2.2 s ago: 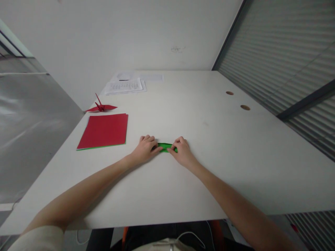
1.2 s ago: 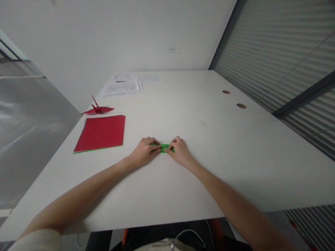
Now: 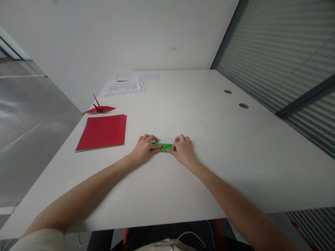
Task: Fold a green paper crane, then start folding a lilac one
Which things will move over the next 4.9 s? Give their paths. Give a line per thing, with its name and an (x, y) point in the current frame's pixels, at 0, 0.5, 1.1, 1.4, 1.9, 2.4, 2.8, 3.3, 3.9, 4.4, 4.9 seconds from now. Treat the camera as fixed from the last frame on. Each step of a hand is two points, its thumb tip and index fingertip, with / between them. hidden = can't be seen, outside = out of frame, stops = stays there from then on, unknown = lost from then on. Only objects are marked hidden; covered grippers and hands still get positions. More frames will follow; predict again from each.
green paper crane: (164, 148) (164, 148) (165, 148) (165, 147) (166, 147) (166, 148) (166, 149) (169, 138) (165, 149) (167, 145) (164, 145)
left hand: (160, 151)/(162, 148) (161, 149)/(161, 148) (156, 156)/(165, 154) (155, 156)/(165, 154) (156, 156)/(165, 153) (157, 157)/(165, 153) (160, 154)/(167, 150) (157, 139)/(151, 128) (166, 150)/(166, 147) (164, 147)/(156, 145) (163, 144)/(162, 147)
right hand: (166, 149)/(172, 152) (165, 147)/(172, 151) (165, 147)/(172, 151) (167, 147)/(174, 149) (171, 142)/(177, 146) (174, 145)/(175, 145) (166, 153)/(164, 149) (176, 137)/(177, 146) (165, 146)/(167, 148) (168, 142)/(169, 145) (165, 147)/(167, 147)

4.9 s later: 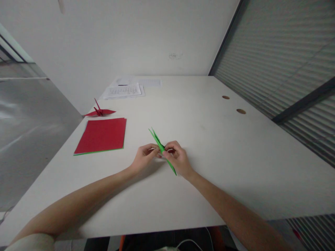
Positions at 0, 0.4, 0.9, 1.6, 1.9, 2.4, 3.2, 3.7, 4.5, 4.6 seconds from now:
left hand: (161, 149)/(161, 151) (162, 151)/(156, 150) (162, 154)/(162, 151) (162, 152)/(163, 151) (161, 151)/(162, 150) (160, 149)/(159, 145) (160, 149)/(161, 148) (161, 150)/(162, 152) (161, 150)/(159, 151) (161, 150)/(159, 150)

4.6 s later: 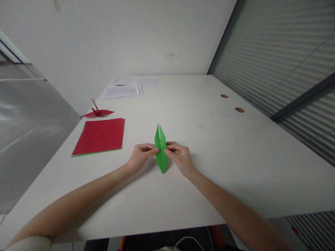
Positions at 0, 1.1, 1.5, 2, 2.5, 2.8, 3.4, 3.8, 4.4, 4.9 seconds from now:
green paper crane: (161, 150) (161, 154) (161, 156) (164, 159) (166, 158) (166, 158) (162, 154) stops
left hand: (159, 150)/(158, 150) (162, 153)/(159, 149) (163, 153)/(160, 155) (160, 153)/(162, 148) (160, 163)/(169, 157) (162, 162)/(167, 156) (161, 159)/(162, 151) (160, 155)/(160, 150) (161, 155)/(160, 155) (162, 153)/(160, 151)

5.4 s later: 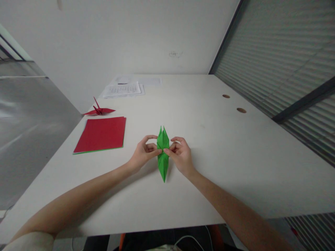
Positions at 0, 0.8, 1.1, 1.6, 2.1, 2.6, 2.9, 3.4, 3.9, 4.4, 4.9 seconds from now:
green paper crane: (163, 153) (160, 149) (162, 152) (164, 154) (164, 153) (163, 142) (163, 141) (162, 143) (162, 143) (161, 141) (165, 139)
left hand: (163, 150)/(158, 139) (158, 144)/(153, 131) (158, 146)/(159, 146) (161, 157)/(160, 149) (161, 159)/(159, 157) (162, 155)/(159, 156) (163, 152)/(156, 137) (163, 151)/(162, 150) (163, 151)/(159, 150) (163, 151)/(160, 151) (161, 148)/(159, 147)
right hand: (164, 149)/(171, 141) (169, 153)/(158, 149) (165, 156)/(161, 151) (167, 155)/(163, 151) (168, 156)/(165, 154) (166, 152)/(168, 153) (166, 150)/(171, 142) (164, 149)/(166, 147) (162, 151)/(167, 151) (161, 152)/(163, 151) (164, 148)/(168, 144)

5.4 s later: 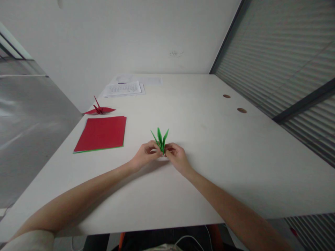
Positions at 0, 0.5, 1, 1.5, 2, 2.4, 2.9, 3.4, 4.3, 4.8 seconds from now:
green paper crane: (161, 142) (157, 142) (158, 141) (160, 143) (161, 144) (164, 149) (160, 146) (159, 147) (162, 144) (163, 144)
left hand: (165, 153)/(161, 154) (165, 154)/(164, 146) (163, 149)/(162, 151) (162, 149)/(163, 150) (161, 149)/(156, 143) (164, 152)/(163, 148) (162, 151)/(155, 140) (161, 147)/(157, 150) (163, 152)/(156, 135) (162, 150)/(158, 140)
right hand: (162, 150)/(163, 149) (161, 152)/(162, 147) (162, 151)/(161, 154) (165, 149)/(165, 151) (165, 148)/(167, 147) (167, 147)/(172, 144) (162, 152)/(163, 147) (162, 151)/(163, 149) (163, 149)/(168, 140) (164, 149)/(168, 142)

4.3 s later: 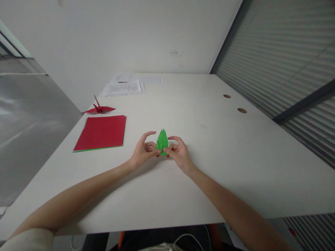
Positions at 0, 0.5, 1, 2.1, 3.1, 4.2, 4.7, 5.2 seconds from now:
left hand: (163, 152)/(156, 134) (162, 149)/(158, 140) (163, 151)/(162, 146) (162, 150)/(162, 149) (163, 150)/(161, 149) (163, 150)/(166, 149) (162, 149)/(159, 137) (162, 150)/(158, 138)
right hand: (163, 148)/(168, 140) (164, 149)/(168, 141) (164, 149)/(166, 138) (168, 147)/(163, 151) (162, 150)/(164, 151) (164, 150)/(164, 150) (166, 147)/(168, 138) (167, 146)/(167, 139)

